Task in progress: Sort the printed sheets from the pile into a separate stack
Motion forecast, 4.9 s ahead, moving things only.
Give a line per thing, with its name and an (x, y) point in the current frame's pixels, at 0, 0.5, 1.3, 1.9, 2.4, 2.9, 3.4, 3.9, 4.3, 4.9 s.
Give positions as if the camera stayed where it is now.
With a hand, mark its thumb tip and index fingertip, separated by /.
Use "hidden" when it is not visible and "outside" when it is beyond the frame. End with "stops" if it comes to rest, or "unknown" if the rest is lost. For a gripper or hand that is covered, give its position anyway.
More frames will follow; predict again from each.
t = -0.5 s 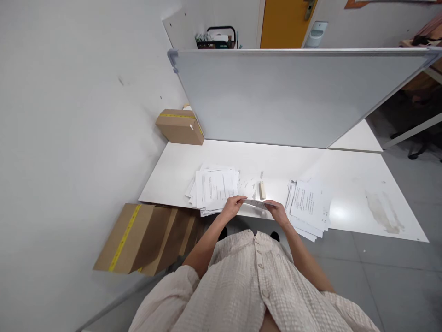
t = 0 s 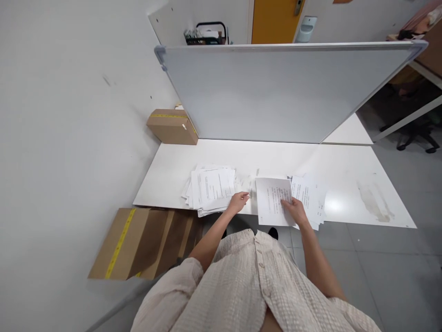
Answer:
printed paper sheets: (274, 201) (278, 214) (274, 210) (292, 206) (307, 202) stops
paper sheets with blank cover: hidden hidden hidden hidden hidden (215, 187) (215, 187) (215, 187) (226, 199) (248, 195)
left hand: (249, 197)/(249, 194) (254, 200)/(259, 191) (252, 201)/(260, 193) (229, 203)/(228, 193) (226, 207)/(226, 199) (225, 203)/(225, 203) (219, 200)/(221, 201) (214, 198)/(216, 200) (232, 214)/(236, 214) (223, 207)/(223, 202)
right hand: (283, 201)/(283, 200) (284, 213)/(285, 213) (280, 210)/(280, 210) unknown

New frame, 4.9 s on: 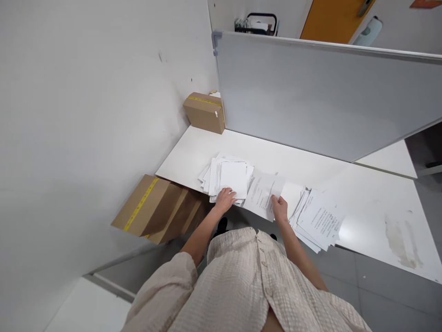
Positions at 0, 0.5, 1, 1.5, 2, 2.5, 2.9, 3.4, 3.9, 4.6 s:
paper sheets with blank cover: (263, 195) (258, 198) (255, 197) (267, 200) (266, 200) (276, 195) (282, 202) (272, 204) (279, 205) (287, 211)
left hand: (235, 198)/(237, 194) (234, 194)/(234, 195) (247, 206)/(245, 199) (256, 195)/(259, 194) (257, 195)/(261, 193) (260, 194)/(260, 194) (265, 196)/(270, 198) (257, 195)/(258, 192) (259, 192)/(258, 195) (266, 199)/(260, 201)

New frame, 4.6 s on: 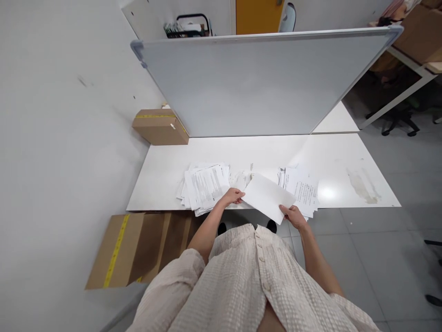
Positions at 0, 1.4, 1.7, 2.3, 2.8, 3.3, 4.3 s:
paper sheets with blank cover: (268, 197) (274, 203) (273, 203) (274, 199) (296, 194) (297, 190) (297, 190)
printed paper sheets: (207, 186) (207, 186) (207, 186) (207, 186) (207, 186) (207, 186) (238, 192)
left hand: (246, 194)/(243, 197) (250, 192)/(254, 186) (251, 193)/(255, 187) (252, 196)/(256, 187) (249, 197)/(252, 188) (222, 203)/(221, 196) (231, 209)/(233, 207)
right hand: (280, 206)/(280, 210) (278, 217)/(280, 217) (278, 216)/(279, 217) (277, 212)/(279, 213) (295, 208)/(296, 210) (266, 209)/(267, 212) (241, 193)/(241, 194)

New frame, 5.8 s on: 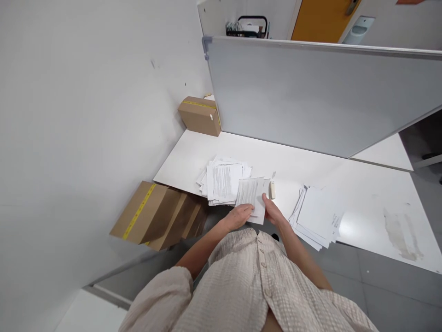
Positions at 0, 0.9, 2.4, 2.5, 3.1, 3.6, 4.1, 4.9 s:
printed paper sheets: (251, 198) (268, 201) (275, 203) (274, 205) (275, 203) (282, 213) (289, 221) (288, 216)
left hand: (252, 215)/(255, 216) (260, 196)/(263, 193) (258, 195)/(262, 196) (257, 196)/(261, 194) (257, 192)/(257, 191) (262, 197)/(263, 199) (264, 198)/(270, 193) (262, 201)/(272, 195)
right hand: (262, 196)/(255, 198) (277, 204)/(274, 201) (286, 210)/(284, 204) (284, 211)/(281, 207) (284, 215)/(282, 215) (287, 227)/(285, 225) (289, 235)/(291, 234) (287, 227)/(288, 228)

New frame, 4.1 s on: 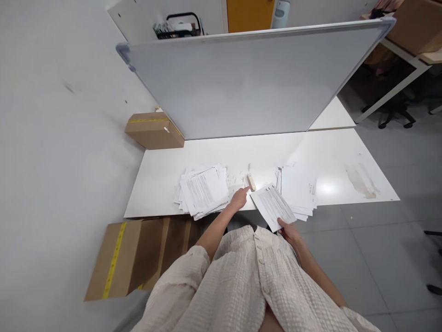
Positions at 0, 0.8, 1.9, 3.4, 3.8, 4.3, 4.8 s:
printed paper sheets: (273, 207) (271, 202) (302, 188) stops
printed paper sheets: (204, 188) (204, 188) (204, 188) (216, 194) (234, 193) (234, 198) (236, 197)
left hand: (245, 193)/(250, 187) (245, 196)/(253, 188) (218, 207)/(214, 197) (216, 210)/(216, 203) (207, 204)/(195, 201) (208, 200)/(198, 202) (204, 199)/(200, 200)
right hand: (278, 219)/(279, 217) (274, 213)/(275, 212) (248, 207)/(249, 209) (225, 193)/(226, 196) (245, 195)/(247, 199) (246, 198)/(245, 200) (247, 198)/(247, 201)

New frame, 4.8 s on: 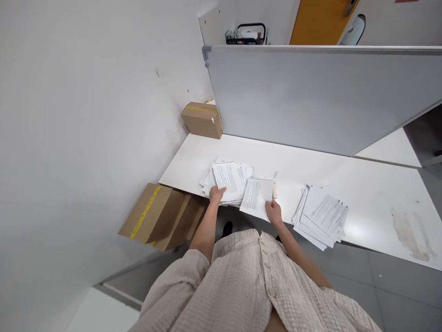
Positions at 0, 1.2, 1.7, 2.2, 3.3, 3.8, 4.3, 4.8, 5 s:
printed paper sheets: (257, 197) (246, 186) (252, 191) (257, 188) (275, 199) (272, 201) (274, 209) (273, 198) (278, 200)
left hand: (226, 189)/(222, 189) (230, 186)/(231, 188) (241, 195)/(241, 198) (248, 193)/(244, 188) (266, 200)/(266, 197) (271, 201)/(275, 203) (256, 196)/(260, 192) (275, 193)/(279, 187) (262, 193)/(265, 191)
right hand: (268, 202)/(266, 205) (267, 196)/(267, 200) (269, 195)/(265, 198) (270, 195)/(267, 192) (287, 204)/(286, 202) (294, 214)/(288, 207) (304, 223)/(295, 214) (286, 201)/(282, 199) (299, 199)/(302, 187)

